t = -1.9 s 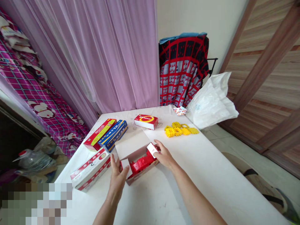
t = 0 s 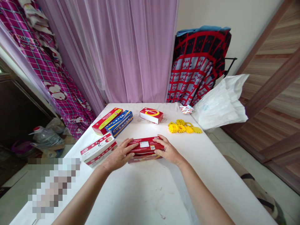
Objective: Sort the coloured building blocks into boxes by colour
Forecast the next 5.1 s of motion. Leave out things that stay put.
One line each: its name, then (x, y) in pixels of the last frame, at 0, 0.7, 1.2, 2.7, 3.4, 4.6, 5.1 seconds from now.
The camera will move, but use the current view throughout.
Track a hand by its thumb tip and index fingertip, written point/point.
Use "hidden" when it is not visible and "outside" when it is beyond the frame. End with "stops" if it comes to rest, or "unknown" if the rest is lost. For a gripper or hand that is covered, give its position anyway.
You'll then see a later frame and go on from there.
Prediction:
left hand: (133, 153)/(138, 144) (133, 158)/(140, 148) (133, 160)/(140, 147) (140, 157)/(145, 148) (141, 164)/(147, 145) (142, 158)/(145, 140) (143, 161)/(149, 145)
right hand: (155, 151)/(153, 141) (156, 155)/(152, 144) (154, 154)/(150, 143) (150, 155)/(147, 145) (154, 154)/(152, 144) (163, 160)/(168, 148) (163, 160)/(167, 149)

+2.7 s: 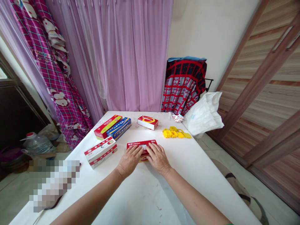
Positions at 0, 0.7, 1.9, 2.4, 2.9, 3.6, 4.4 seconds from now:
red cardboard box with white label: (142, 149) (143, 149) (146, 151) (147, 151) (141, 144) (128, 130) (127, 131)
left hand: (139, 157)/(143, 149) (140, 163)/(145, 146) (141, 158)/(144, 142) (142, 160)/(147, 146) (139, 146)/(141, 137) (132, 131)/(125, 126) (127, 140)/(127, 132)
right hand: (148, 155)/(146, 147) (152, 154)/(149, 146) (159, 160)/(163, 149) (160, 160)/(162, 150) (160, 162)/(160, 153) (160, 162)/(159, 155) (160, 163)/(158, 155)

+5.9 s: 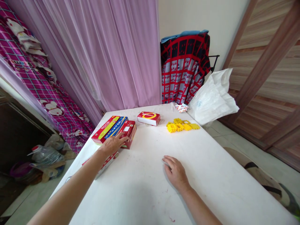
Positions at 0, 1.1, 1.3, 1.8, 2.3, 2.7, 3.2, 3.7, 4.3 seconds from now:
left hand: (124, 141)/(128, 138) (118, 139)/(127, 140) (118, 140)/(128, 140) (120, 140)/(128, 141) (123, 140)/(126, 140) (123, 140)/(126, 141) (123, 140)/(124, 139) (123, 140)/(125, 140) (125, 132)/(127, 131)
right hand: (166, 164)/(162, 160) (166, 164)/(161, 162) (166, 164)/(161, 162) (166, 164)/(161, 163) (133, 140)/(129, 137) (131, 139)/(127, 138) (129, 140)/(126, 141) (130, 142)/(126, 141) (142, 148)/(137, 144)

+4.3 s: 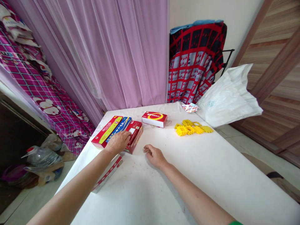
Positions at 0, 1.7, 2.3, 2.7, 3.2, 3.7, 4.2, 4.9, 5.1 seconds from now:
red cardboard box with yellow ring: (154, 119) (164, 151) (163, 153) (163, 151) (159, 148) (157, 147) (158, 145) stops
left hand: (130, 137)/(133, 134) (143, 147)/(145, 143) (149, 157)/(143, 149) (157, 157)/(151, 148) (160, 168)/(165, 154) (157, 163)/(157, 153) (164, 164)/(157, 157) (157, 158)/(158, 152) (157, 157)/(158, 148)
right hand: (150, 154)/(144, 150) (189, 160)/(181, 155) (184, 149)/(185, 139) (184, 144)/(179, 141) (174, 135)/(169, 134) (172, 132)/(167, 131) (212, 125)/(213, 128) unknown

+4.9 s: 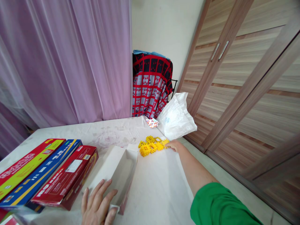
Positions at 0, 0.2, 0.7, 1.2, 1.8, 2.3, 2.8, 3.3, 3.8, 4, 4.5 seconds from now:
red cardboard box with yellow ring: (117, 177) (117, 178) (115, 183) (117, 177) (117, 179) (120, 177) (118, 174) stops
yellow toothed building blocks: (167, 144) (167, 144) (124, 175) (117, 196) (119, 196) stops
yellow open-frame building blocks: (157, 139) (157, 139) (157, 139) (157, 139) (157, 139) (157, 139) (154, 140) (149, 140) (120, 188) (120, 191) (121, 191)
left hand: (112, 206)/(114, 193) (112, 206)/(114, 189) (118, 206)/(109, 186) (118, 207)/(110, 185) (118, 206)/(111, 185) (116, 206)/(110, 185) (118, 206)/(111, 183) stops

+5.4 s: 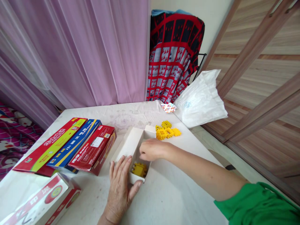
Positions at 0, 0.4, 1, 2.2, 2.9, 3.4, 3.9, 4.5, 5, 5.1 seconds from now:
bunch of yellow building blocks: (166, 125) (166, 125) (165, 124) (136, 162) (138, 160) (138, 159) (140, 157) (143, 155) (143, 148) (143, 148)

